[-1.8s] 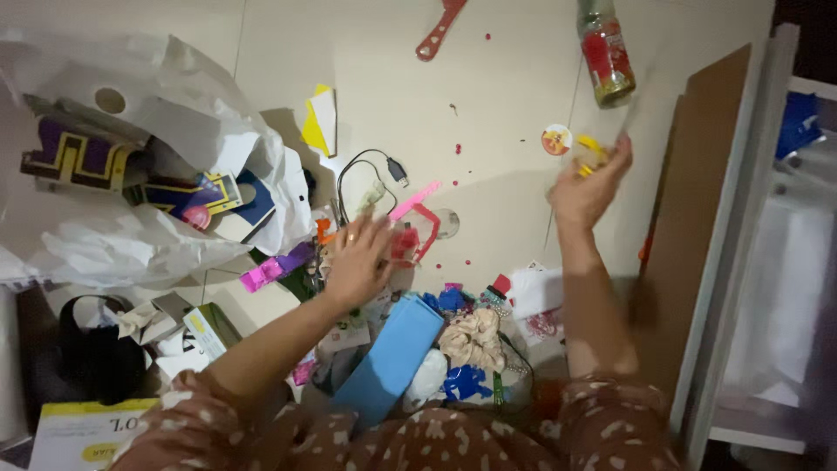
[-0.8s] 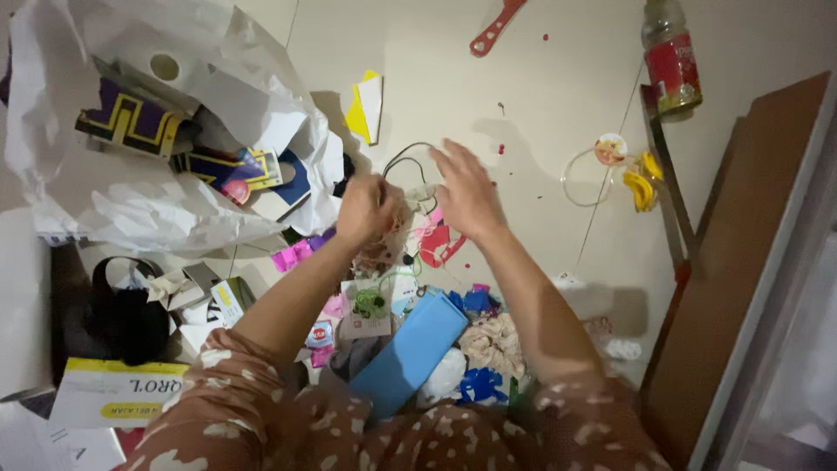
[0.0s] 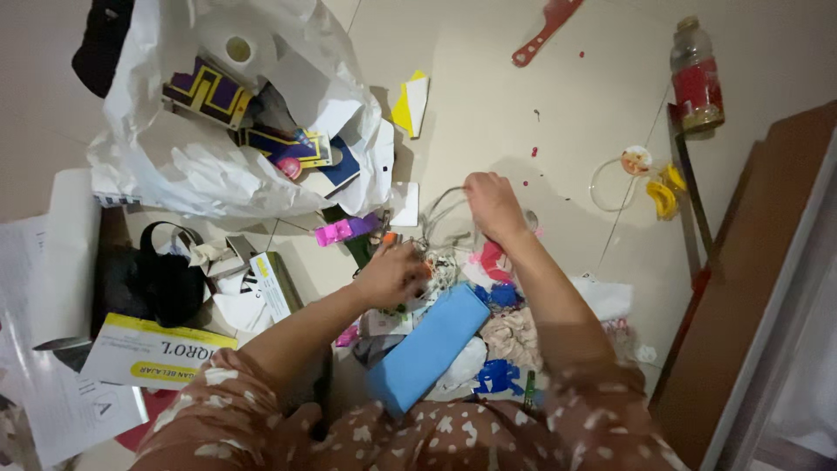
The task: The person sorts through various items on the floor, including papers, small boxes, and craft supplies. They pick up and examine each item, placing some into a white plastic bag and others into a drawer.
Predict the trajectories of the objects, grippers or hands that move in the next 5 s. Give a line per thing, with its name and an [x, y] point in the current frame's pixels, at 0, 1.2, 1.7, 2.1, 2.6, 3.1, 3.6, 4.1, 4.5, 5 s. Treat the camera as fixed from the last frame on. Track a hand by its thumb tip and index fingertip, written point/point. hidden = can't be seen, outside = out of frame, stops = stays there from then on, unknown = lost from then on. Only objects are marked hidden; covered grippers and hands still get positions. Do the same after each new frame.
yellow plastic pieces with clear loop: [662, 191] [662, 191] [670, 192] [717, 204] [717, 219] stops
black USB cable: [447, 212] [664, 177] [642, 169] [707, 180] stops
round picture sticker: [636, 160] [636, 160] [636, 160] [636, 160] [676, 154] [507, 193] [492, 225] stops
red comb: [548, 26] [548, 26] [548, 26] [548, 26] [548, 26] [548, 26] [548, 26] outside [546, 22] [546, 22]
yellow and white paper piece: [411, 105] [411, 105] [411, 105] [411, 105] [411, 105] [411, 105] [411, 105] [411, 105] [398, 125] [449, 201]
large white plastic bag: [246, 115] [246, 115] [246, 115] [246, 115] [246, 115] [246, 115] [246, 115] [246, 115] [246, 115] [214, 114]
left hand: [414, 281]/[424, 271] [441, 227]/[446, 206] [445, 237]/[456, 212] [445, 240]/[451, 200] [449, 251]/[450, 199] [448, 251]/[449, 196] [451, 255]/[451, 198] [448, 258]/[454, 200] [446, 262]/[452, 205] [351, 169]/[359, 149]
right hand: [471, 193]/[468, 187] [702, 201]/[718, 202] [656, 194]/[696, 188] [728, 195]/[734, 207] [621, 173]/[652, 145] [536, 204]/[546, 179] [495, 196]/[503, 156] [513, 85]/[538, 45] [413, 157]/[405, 125] [465, 212]/[473, 195]

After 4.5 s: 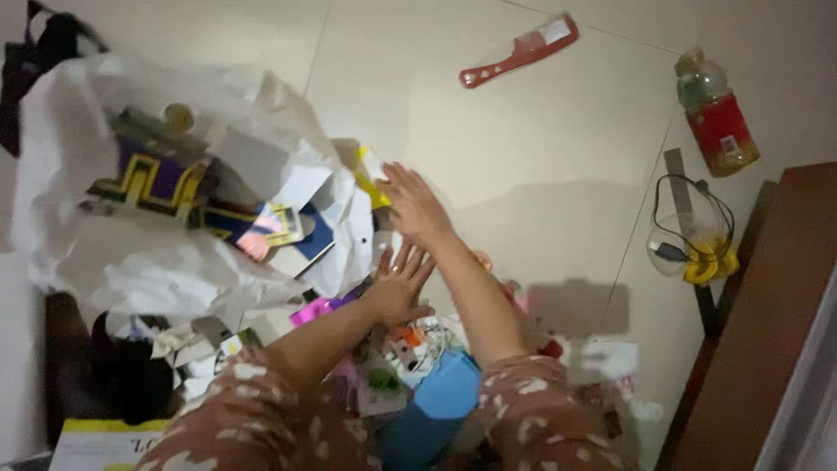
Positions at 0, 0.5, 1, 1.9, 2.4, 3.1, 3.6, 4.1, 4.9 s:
yellow and white paper piece: [373, 178] [427, 257] [432, 229] [263, 217] stops
dark blue patterned scrunchie: hidden [348, 229] [348, 229] [486, 306] [608, 259] [651, 230] stops
large white plastic bag: [190, 190] [175, 190] [188, 182] [225, 184] stops
white paper bag with red print: [609, 373] [609, 373] [609, 373] [609, 373] [609, 373] [582, 357] [498, 345] [495, 296] [491, 316]
left hand: [430, 318]/[432, 258] [323, 233]/[330, 212] [329, 247]/[331, 221] [479, 277]/[485, 251] [456, 268]/[463, 240] [456, 280]/[468, 262] [456, 280]/[477, 279] [454, 315]/[468, 286] [451, 297]/[470, 269]
right hand: [389, 213]/[378, 182] [446, 266]/[453, 248] [426, 248]/[434, 229] [505, 295]/[499, 273] [609, 262]/[621, 253] [601, 352]/[601, 338] [549, 332]/[549, 334] [548, 277]/[556, 255] [511, 286]/[513, 268]

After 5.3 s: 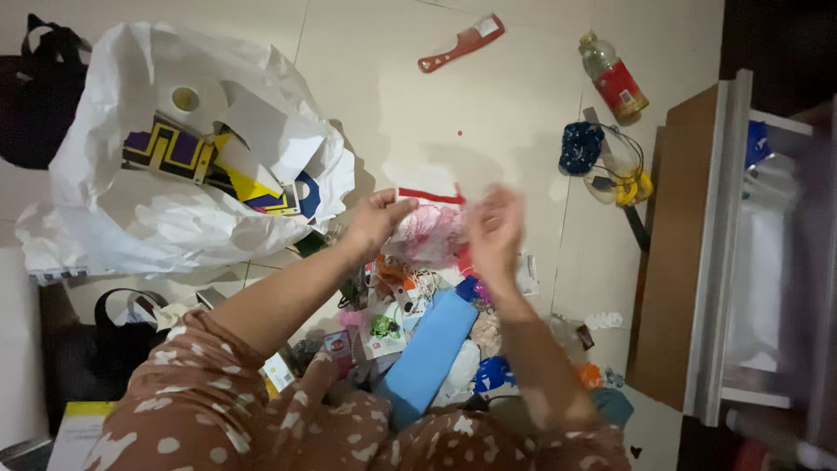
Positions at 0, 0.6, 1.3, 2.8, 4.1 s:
white paper bag with red print: [428, 225] [414, 234] [434, 206] [418, 212] [197, 369]
left hand: [416, 204]/[420, 208] [425, 223]/[415, 223] [398, 201]/[399, 177] [409, 231]/[403, 168] [170, 366]/[167, 350]
right hand: [457, 214]/[481, 188] [439, 222]/[431, 220] [500, 209]/[482, 202] [421, 233]/[425, 215] [398, 241]/[397, 234]

